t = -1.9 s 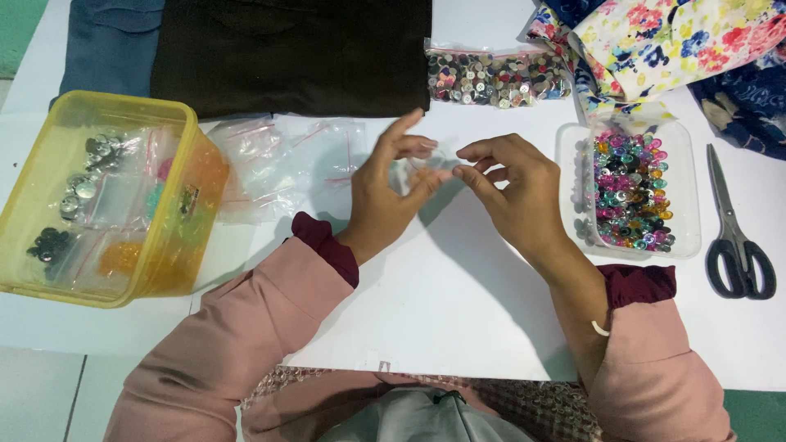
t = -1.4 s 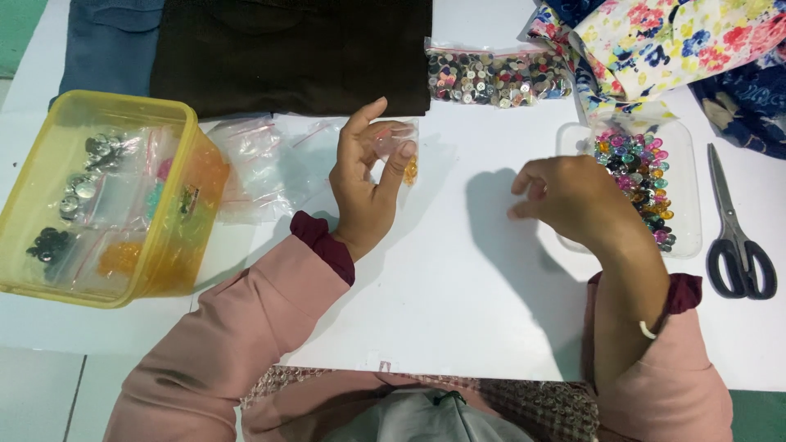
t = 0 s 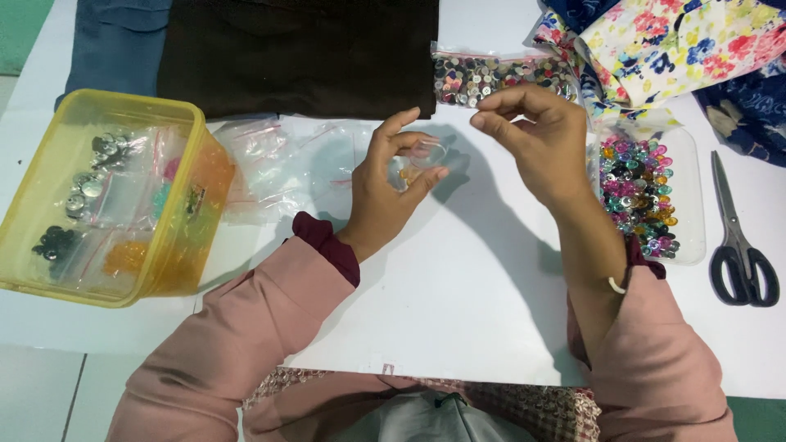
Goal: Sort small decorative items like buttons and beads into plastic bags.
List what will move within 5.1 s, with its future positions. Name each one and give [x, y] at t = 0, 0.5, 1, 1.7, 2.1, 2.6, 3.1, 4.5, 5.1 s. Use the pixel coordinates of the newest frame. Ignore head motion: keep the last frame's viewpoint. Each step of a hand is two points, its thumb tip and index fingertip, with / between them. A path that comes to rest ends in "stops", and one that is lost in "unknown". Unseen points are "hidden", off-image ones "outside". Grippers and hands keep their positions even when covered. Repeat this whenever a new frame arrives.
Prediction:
small zip bag of orange buttons: [418, 163] [416, 166] [417, 156] [246, 268] [76, 258] [133, 260] [115, 247] stops
left hand: [446, 172]/[414, 116] [442, 173]/[416, 113] [422, 149]/[419, 142] [176, 284]/[156, 276] outside [70, 252]/[79, 271] [260, 296]/[253, 272] [608, 179]/[613, 173] [582, 169]/[594, 159]
right hand: [474, 114]/[483, 107] [415, 174]/[430, 159] [432, 151]/[443, 107] [262, 287]/[255, 268] [78, 234]/[78, 216] [114, 262]/[136, 252] [273, 211]/[269, 196] [630, 189]/[632, 176] [643, 163]/[646, 148]

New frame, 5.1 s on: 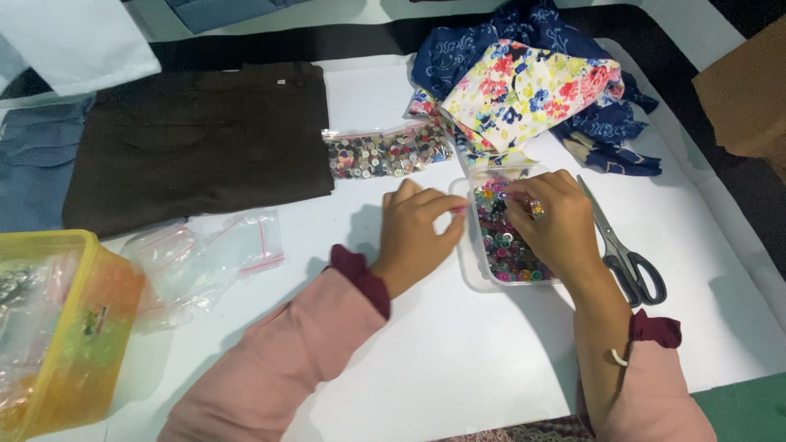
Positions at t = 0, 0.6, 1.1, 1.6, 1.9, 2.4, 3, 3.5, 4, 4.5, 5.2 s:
pink button: [458, 210] [392, 233] stops
pink button: hidden hidden hidden hidden hidden hidden [392, 234] [392, 250] stops
pink button: hidden hidden hidden hidden hidden hidden [427, 234] [408, 258] stops
left hand: [460, 218]/[465, 209] [388, 236]/[394, 233] [412, 222]/[419, 212] [499, 226]/[499, 220] [496, 227]/[498, 219] [503, 218]/[499, 215] [391, 241]/[387, 244] [388, 252]/[386, 255] [384, 246]/[380, 242] [470, 231]/[474, 223] [482, 199]/[478, 204]
right hand: [511, 202]/[507, 190] [417, 248]/[412, 243] [489, 204]/[489, 193] [522, 219]/[518, 211] [521, 219]/[518, 212] [520, 216]/[519, 209] [435, 237]/[431, 231] [417, 263]/[412, 253] [448, 227]/[441, 217] [502, 217]/[493, 208] [501, 222]/[498, 210]

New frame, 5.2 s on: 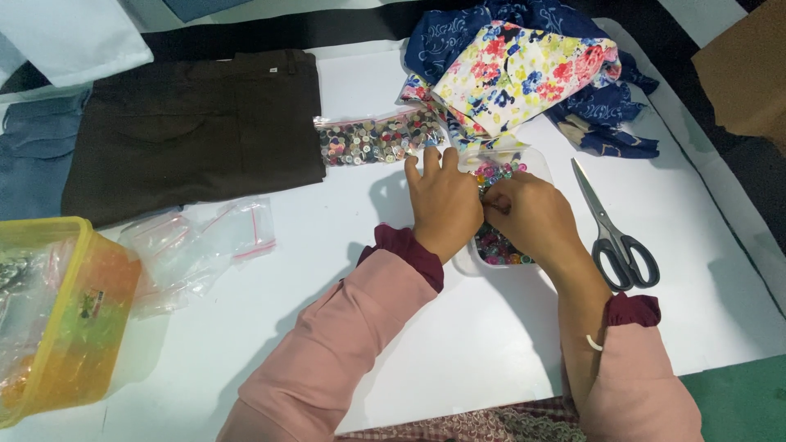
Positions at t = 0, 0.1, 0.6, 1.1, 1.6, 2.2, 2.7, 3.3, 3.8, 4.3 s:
pink button: hidden hidden [468, 180] [366, 244] [378, 254] hidden hidden hidden hidden [377, 254]
left hand: [472, 190]/[468, 195] [472, 191]/[469, 198] [463, 187]/[455, 187] [362, 248]/[355, 248] [371, 259]/[366, 256] [431, 254]/[431, 250] [473, 216]/[479, 213] [474, 208]/[475, 210] [489, 208]/[484, 202] [376, 231]/[381, 223]
right hand: [492, 213]/[489, 201] [491, 212]/[491, 200] [492, 194]/[495, 183] [406, 258]/[400, 255] [397, 259]/[394, 253] [523, 195]/[525, 182] [512, 203]/[501, 203] [502, 213]/[496, 206] [503, 212]/[500, 204] [447, 218]/[448, 211]

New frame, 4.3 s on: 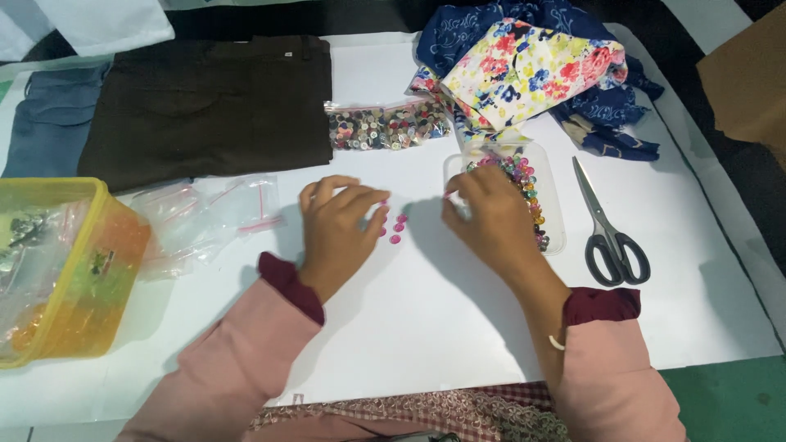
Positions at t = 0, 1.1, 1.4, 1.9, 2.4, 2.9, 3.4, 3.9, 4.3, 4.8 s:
small clear zip bag: hidden [247, 201] [247, 201] [247, 201] [247, 201] [235, 211] [228, 231] [348, 176] [346, 207] [344, 212]
pink button: [447, 196] [413, 230] [404, 238] stops
left hand: [382, 207]/[387, 199] [284, 288]/[284, 266] [164, 308]/[160, 287] [197, 298]/[187, 267] [199, 297]/[190, 267] [205, 299]/[189, 265] [230, 266]/[201, 224] [313, 196]/[314, 184] [325, 211]/[326, 208] [323, 215]/[320, 214]
right hand: [450, 199]/[452, 192] [363, 257]/[370, 262] [258, 317]/[252, 317] [215, 252]/[211, 248] [223, 248]/[215, 234] [222, 252]/[220, 253] [234, 253]/[225, 250] [353, 180]/[367, 155] [340, 210]/[338, 200] [335, 208]/[339, 219]

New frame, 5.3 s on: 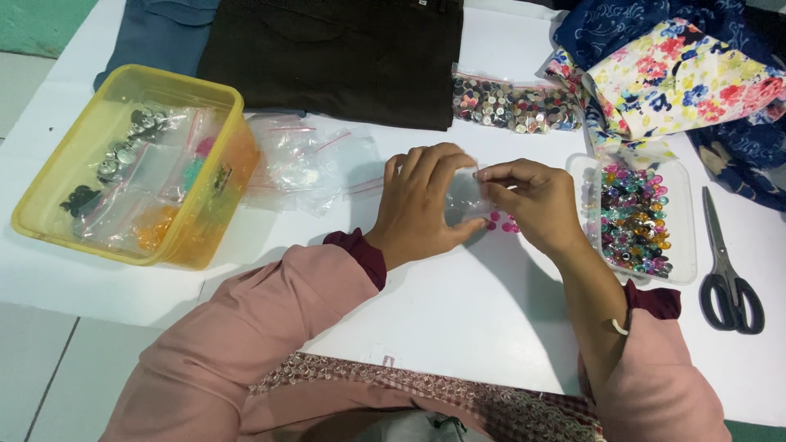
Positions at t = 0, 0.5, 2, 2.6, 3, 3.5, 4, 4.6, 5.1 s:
small clear zip bag: [467, 193] [453, 189] [449, 189] [449, 189] [451, 197] stops
pink button: [494, 196] [494, 196] [494, 196] [489, 199] [470, 186] hidden hidden hidden hidden
pink button: [513, 208] [513, 208] [506, 202] [488, 194] [473, 187] hidden hidden hidden hidden
pink button: [491, 205] [491, 205] [491, 205] [484, 204] [469, 190] hidden hidden hidden hidden
pink button: [510, 216] [510, 216] [510, 216] [510, 216] [510, 216] [510, 216] [504, 215] [493, 206] [484, 199]
pink button: [495, 216] [495, 216] [495, 216] [495, 216] [495, 216] [495, 216] [495, 216] [479, 212] [481, 203]
left hand: [480, 218]/[475, 166] [473, 197]/[467, 164] [472, 201]/[464, 161] [471, 200]/[465, 161] [476, 210]/[470, 172] [474, 203]/[470, 164] [473, 203]/[469, 165] [471, 206]/[468, 176] [468, 208]/[470, 168]
right hand: [485, 189]/[480, 175] [519, 178]/[520, 165] [512, 200]/[503, 191] [495, 199]/[488, 185] [466, 194]/[471, 178] [503, 190]/[506, 178] [503, 214]/[498, 204] [487, 217]/[478, 205] [493, 197]/[486, 185]

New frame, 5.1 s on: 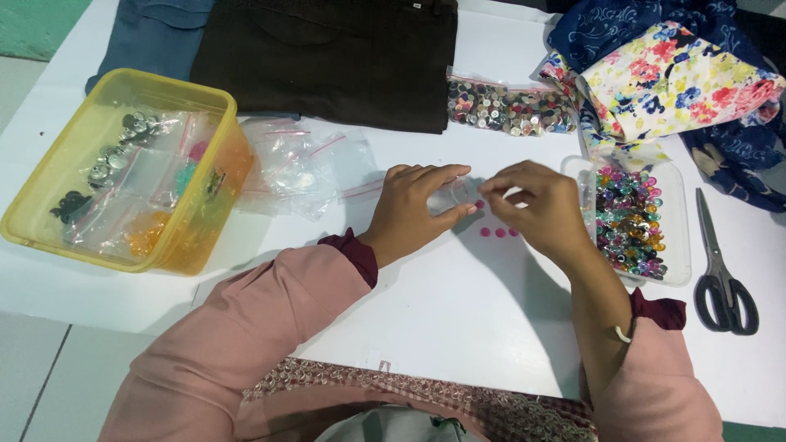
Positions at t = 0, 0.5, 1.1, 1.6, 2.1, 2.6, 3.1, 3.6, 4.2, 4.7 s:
small clear zip bag: [452, 194] [453, 194] [447, 191] [450, 193] [450, 199] [450, 200] [450, 202] [452, 195] [475, 188] [465, 189]
pink button: [479, 204] [473, 184] hidden hidden hidden hidden hidden hidden hidden hidden
pink button: [500, 232] [500, 232] [500, 232] [500, 232] [500, 232] [501, 236] [476, 195] hidden hidden hidden
pink button: [485, 232] [485, 232] [485, 232] [484, 199] [469, 189] hidden hidden hidden hidden hidden
pink button: [513, 232] [513, 232] [513, 232] [513, 232] [502, 224] [490, 215] [477, 206] hidden hidden hidden
left hand: [466, 209]/[467, 169] [472, 209]/[471, 165] [470, 202]/[466, 160] [472, 206]/[468, 163] [473, 213]/[471, 171] [472, 212]/[473, 169] [474, 215]/[473, 172] [474, 202]/[474, 166] [461, 188]/[480, 166] [459, 195]/[463, 174]
right hand: [490, 199]/[484, 186] [480, 187]/[480, 178] [489, 224]/[486, 207] [485, 203]/[485, 191] [472, 194]/[474, 182] [500, 249]/[494, 228] [474, 204]/[476, 184] [482, 203]/[476, 193] [473, 193]/[489, 146] [466, 199]/[464, 193]

